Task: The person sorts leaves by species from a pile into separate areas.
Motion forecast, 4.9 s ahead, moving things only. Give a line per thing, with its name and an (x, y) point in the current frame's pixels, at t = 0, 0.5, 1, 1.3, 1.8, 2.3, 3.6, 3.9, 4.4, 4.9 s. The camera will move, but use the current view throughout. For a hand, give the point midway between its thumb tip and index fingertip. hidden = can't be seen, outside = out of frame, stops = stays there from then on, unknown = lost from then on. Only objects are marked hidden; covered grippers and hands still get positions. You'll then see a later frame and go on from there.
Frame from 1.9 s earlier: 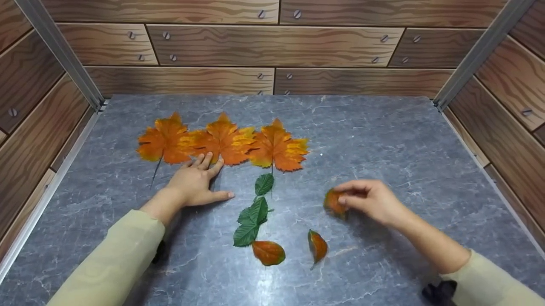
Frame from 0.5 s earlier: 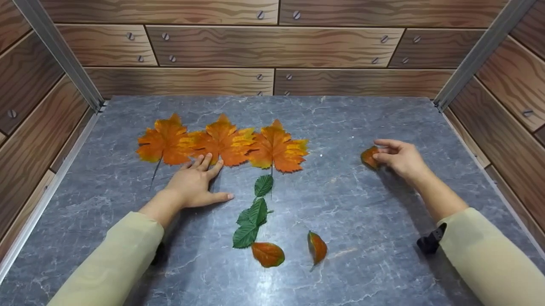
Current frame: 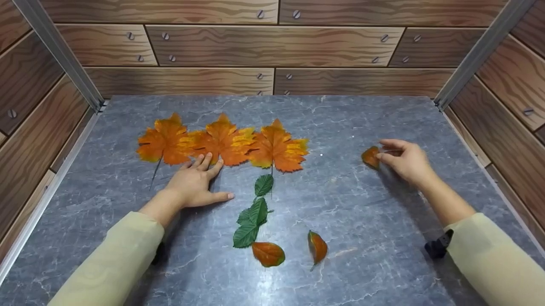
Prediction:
right hand: (382, 153) (376, 166) (372, 176) (371, 180) unknown

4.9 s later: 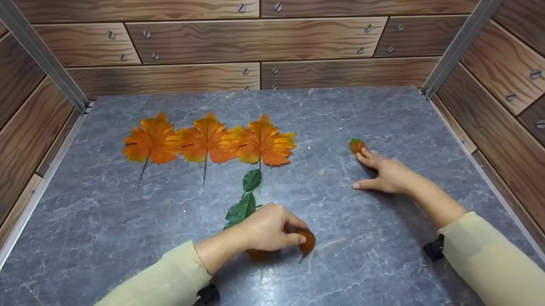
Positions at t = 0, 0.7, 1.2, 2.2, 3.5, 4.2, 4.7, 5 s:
small curled orange leaf: (307, 241) (309, 240) (315, 218) (322, 147) (339, 148) (341, 150) (342, 151) (339, 149)
left hand: (314, 237) (315, 236) (328, 224) (331, 149) (346, 156) (346, 159) (344, 159) (337, 157)

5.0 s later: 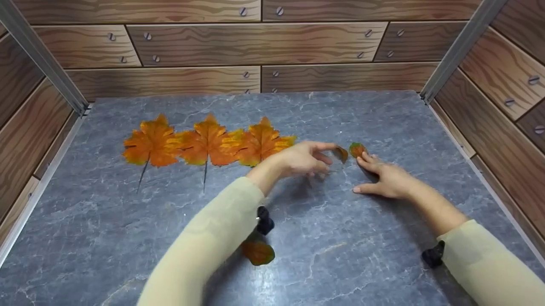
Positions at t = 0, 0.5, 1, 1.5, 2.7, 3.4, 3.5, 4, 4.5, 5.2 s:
small orange leaf with green edge: (258, 252) (258, 252) (258, 252) (258, 252) (261, 247) (296, 190) (303, 182) (317, 149) (321, 143) (324, 152)
left hand: (338, 161) (312, 186) (281, 215) (271, 238) (272, 240) (299, 190) (304, 183) (318, 155) (323, 148) (327, 157)

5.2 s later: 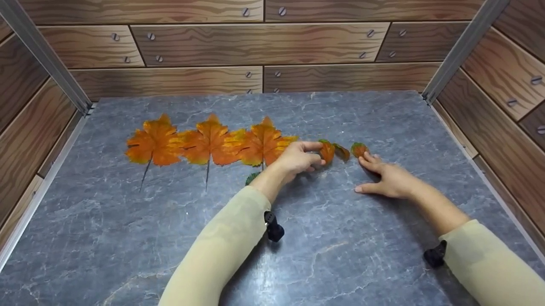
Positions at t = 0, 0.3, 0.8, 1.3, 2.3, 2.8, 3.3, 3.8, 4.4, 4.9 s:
small green leaf: (251, 178) (251, 178) (251, 178) (251, 178) (251, 178) (251, 178) (256, 183) (241, 178) (198, 193) (184, 200)
left hand: (329, 156) (329, 158) (329, 159) (320, 159) (263, 170) (262, 179) (262, 184) (250, 178) (210, 192) (196, 198)

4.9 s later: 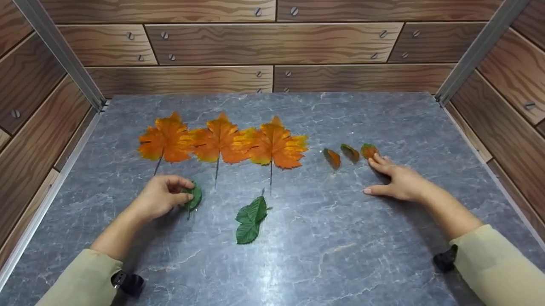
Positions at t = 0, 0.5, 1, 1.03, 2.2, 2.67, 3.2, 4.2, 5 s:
left hand: (205, 196) (205, 197) (204, 193) (204, 193) (208, 223) stops

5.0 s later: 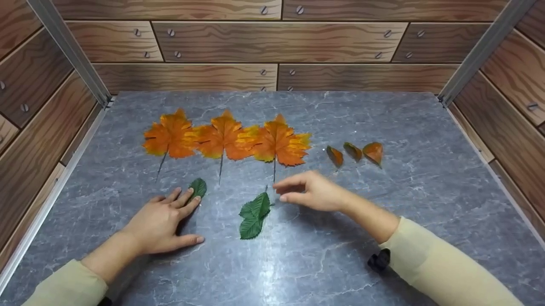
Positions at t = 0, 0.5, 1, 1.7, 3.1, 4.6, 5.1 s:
small green leaf: (261, 206) (261, 206) (261, 206) (263, 206) (244, 184) (215, 189) (216, 188)
right hand: (284, 196) (278, 198) (272, 195) (274, 201) (261, 190) (227, 203) (226, 203)

